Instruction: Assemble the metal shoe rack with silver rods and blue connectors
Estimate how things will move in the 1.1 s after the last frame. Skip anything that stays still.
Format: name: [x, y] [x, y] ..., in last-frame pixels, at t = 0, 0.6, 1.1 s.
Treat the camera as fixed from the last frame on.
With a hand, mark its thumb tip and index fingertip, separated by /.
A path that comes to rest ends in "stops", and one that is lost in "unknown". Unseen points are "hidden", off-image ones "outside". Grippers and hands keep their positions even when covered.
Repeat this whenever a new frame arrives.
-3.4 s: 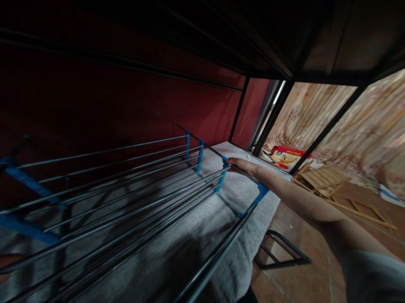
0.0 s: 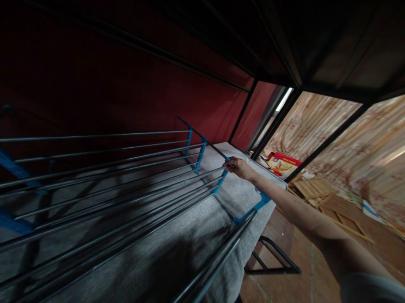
metal shoe rack with blue connectors: [152, 202] [151, 202] [137, 217]
right hand: [226, 169]/[222, 168] [227, 169]/[223, 167] [212, 181]/[204, 175]

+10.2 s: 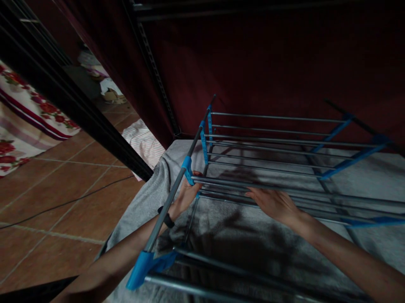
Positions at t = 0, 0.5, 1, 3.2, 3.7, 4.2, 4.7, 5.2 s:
right hand: [251, 195]/[246, 192] [250, 194]/[245, 191] [248, 196]/[244, 191] [253, 192]/[256, 191] [255, 192]/[257, 191] [259, 193]/[258, 195] [259, 193]/[259, 194] [268, 198]/[253, 188]

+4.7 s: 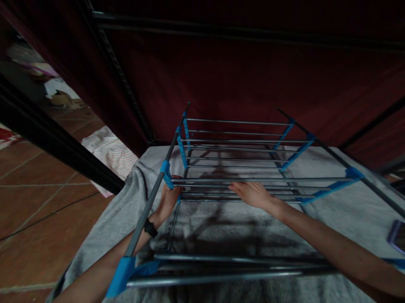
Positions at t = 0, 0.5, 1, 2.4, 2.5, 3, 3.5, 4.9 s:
left hand: [182, 182]/[181, 186] [185, 186]/[184, 186] [155, 168]/[159, 168] [168, 161]/[174, 165] [168, 161]/[173, 164] [163, 168]/[174, 161] [163, 178]/[174, 167] [174, 179]/[171, 177]
right hand: [231, 188]/[232, 190] [237, 191]/[225, 184] [242, 183]/[229, 178] [238, 180]/[229, 175] [237, 180]/[229, 175] [234, 180]/[233, 178] [234, 180]/[232, 180] [239, 181]/[238, 173]

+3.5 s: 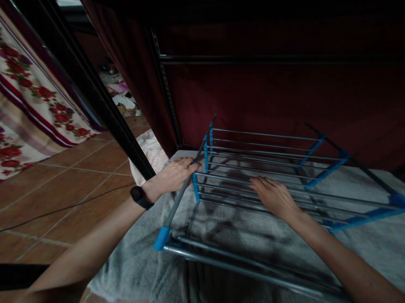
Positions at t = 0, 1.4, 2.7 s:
left hand: [192, 176]/[201, 168] [200, 178]/[197, 176] [197, 174]/[200, 171]
right hand: [252, 187]/[251, 187] [258, 188]/[257, 181] [268, 187]/[273, 189]

